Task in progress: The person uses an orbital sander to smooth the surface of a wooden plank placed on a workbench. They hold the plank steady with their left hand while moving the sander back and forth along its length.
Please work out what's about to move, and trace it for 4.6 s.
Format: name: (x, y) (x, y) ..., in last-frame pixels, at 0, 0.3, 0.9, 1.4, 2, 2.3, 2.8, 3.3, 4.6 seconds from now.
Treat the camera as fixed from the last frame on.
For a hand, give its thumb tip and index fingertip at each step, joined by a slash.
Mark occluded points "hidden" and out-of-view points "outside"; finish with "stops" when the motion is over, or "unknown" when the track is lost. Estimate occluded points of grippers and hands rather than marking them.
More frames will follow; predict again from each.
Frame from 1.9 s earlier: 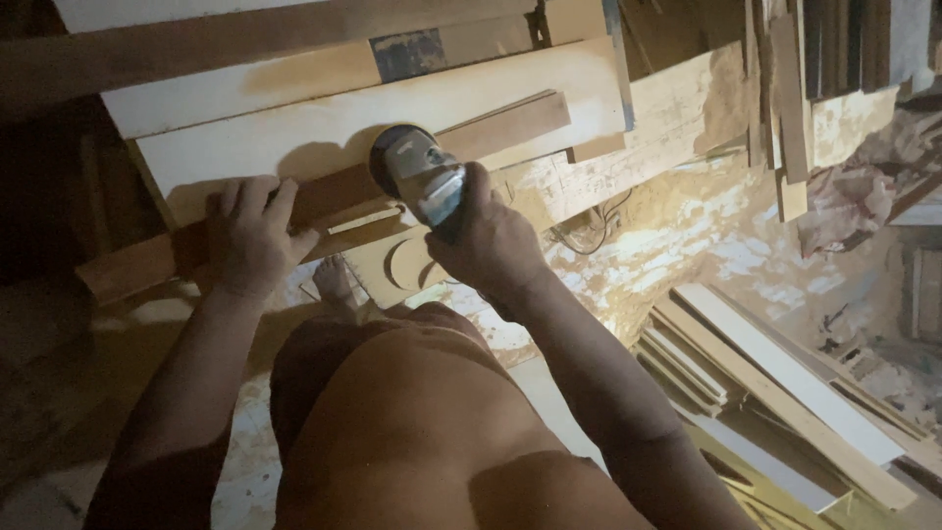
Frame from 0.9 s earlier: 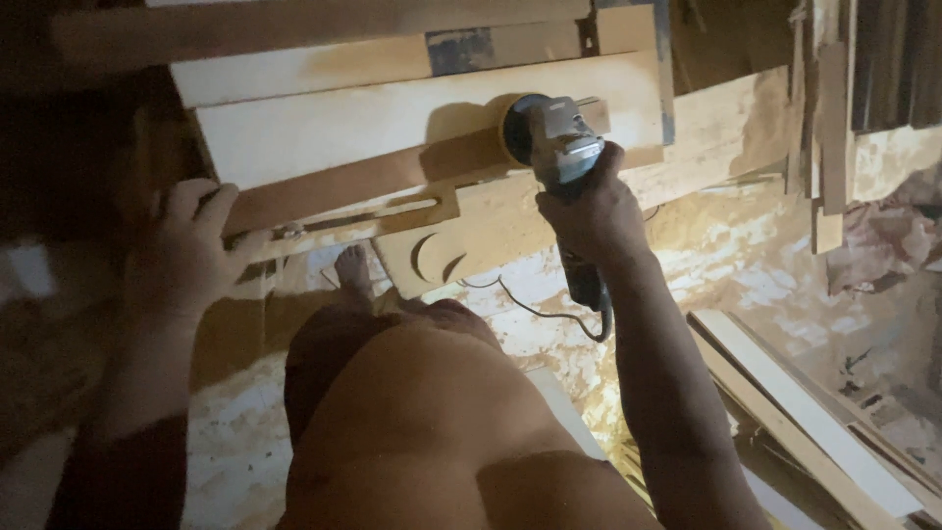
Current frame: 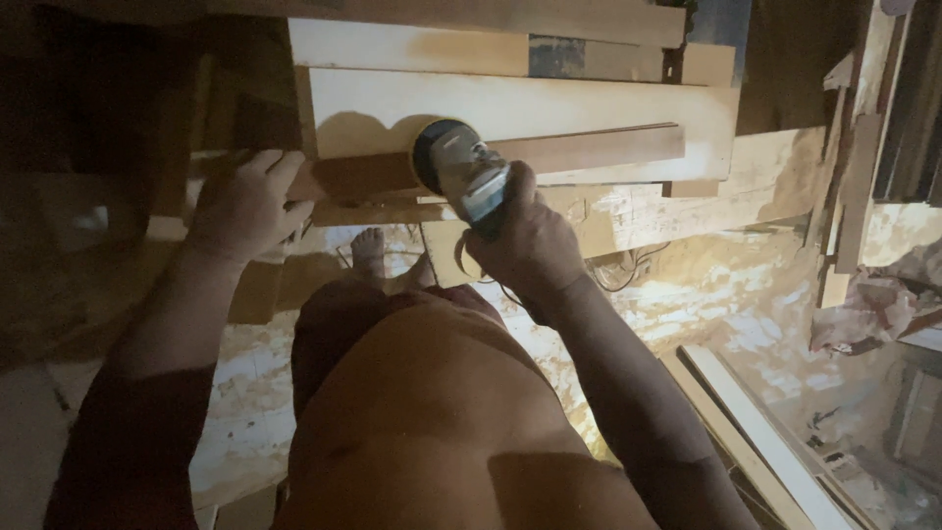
handheld power sander with yellow disc: (480, 188) (441, 192) (547, 179) (432, 193) (609, 178) (691, 178) (647, 185) (489, 196) (732, 190)
stack of thin brown wooden planks: (430, 166) (432, 167) (439, 167) (446, 164) (450, 169) (452, 167) (455, 164) (452, 164) (481, 158)
left hand: (311, 202)/(298, 160) (308, 197)/(300, 167) (312, 203)/(302, 158) (285, 209)/(276, 191) (303, 204)/(295, 164) (302, 197)/(295, 165) (303, 201)/(294, 177) (309, 210)/(299, 170) (300, 201)/(291, 152)
right hand: (464, 229)/(511, 183) (434, 239)/(477, 176) (523, 217)/(576, 184) (436, 237)/(462, 186) (581, 212)/(632, 176) (660, 204)/(715, 186) (619, 219)/(676, 191) (492, 236)/(519, 189) (702, 197)/(753, 197)

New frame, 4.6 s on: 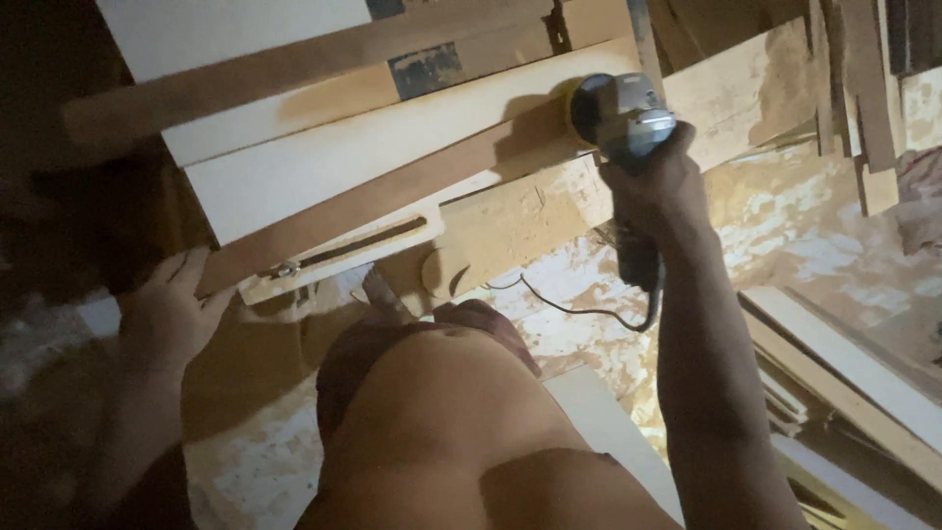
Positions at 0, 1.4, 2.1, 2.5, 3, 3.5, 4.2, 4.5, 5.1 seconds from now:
handheld power sander with yellow disc: (636, 144) (686, 316) (676, 301) (625, 223) (529, 164) (586, 138) (644, 117) (637, 110) (635, 111)
stack of thin brown wooden planks: (395, 188) (329, 119) (418, 169) (410, 169) (399, 174) (396, 169) stops
left hand: (228, 288)/(203, 248) (291, 71)/(242, 100) (406, 181)/(413, 205) (418, 184)/(397, 159) (407, 185)/(397, 159) (423, 175)/(399, 153) stops
right hand: (603, 163)/(664, 143) (672, 310)/(709, 312) (655, 305)/(701, 292) (596, 250)/(658, 200) (510, 205)/(558, 139) (568, 169)/(617, 128) (619, 145)/(677, 108) (614, 140)/(670, 103) (608, 140)/(667, 102)

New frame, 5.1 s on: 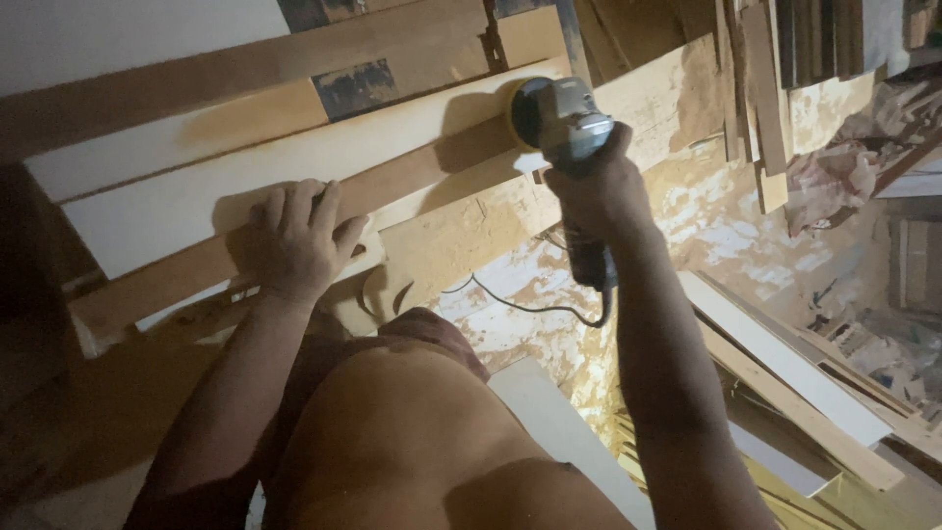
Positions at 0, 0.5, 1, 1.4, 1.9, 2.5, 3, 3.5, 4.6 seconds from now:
handheld power sander with yellow disc: (575, 147) (482, 178) (581, 132) (483, 173) (593, 126) (579, 129) (466, 171) (561, 166) (661, 271)
stack of thin brown wooden planks: (333, 200) (333, 202) (335, 202) (336, 202) (338, 200) (335, 206) (346, 202) (344, 198) (357, 195)
left hand: (367, 211)/(335, 192) (356, 211)/(334, 188) (363, 208)/(338, 191) (356, 205)/(334, 192) (370, 210)/(335, 187) (356, 204)/(335, 188) (345, 204)/(329, 197) (369, 208)/(336, 190) (354, 224)/(327, 189)
right hand: (551, 175)/(604, 140) (473, 217)/(512, 164) (558, 157)/(612, 125) (470, 217)/(512, 160) (567, 149)/(619, 122) (557, 154)/(607, 122) (458, 217)/(498, 151) (538, 199)/(586, 161) (646, 268)/(684, 267)

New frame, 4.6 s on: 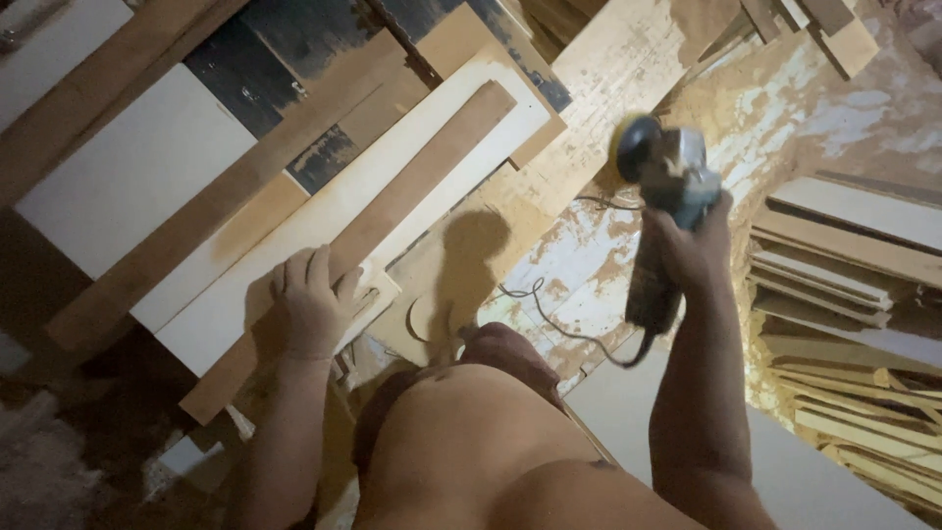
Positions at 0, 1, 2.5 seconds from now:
handheld power sander with yellow disc: (673, 203) (665, 360) (664, 336)
stack of thin brown wooden planks: (353, 246) (346, 234) (326, 260)
left hand: (360, 271)/(326, 251) (347, 245)/(326, 210) (366, 275)/(333, 235)
right hand: (652, 207)/(702, 189) (639, 359)/(693, 351) (647, 344)/(676, 314)

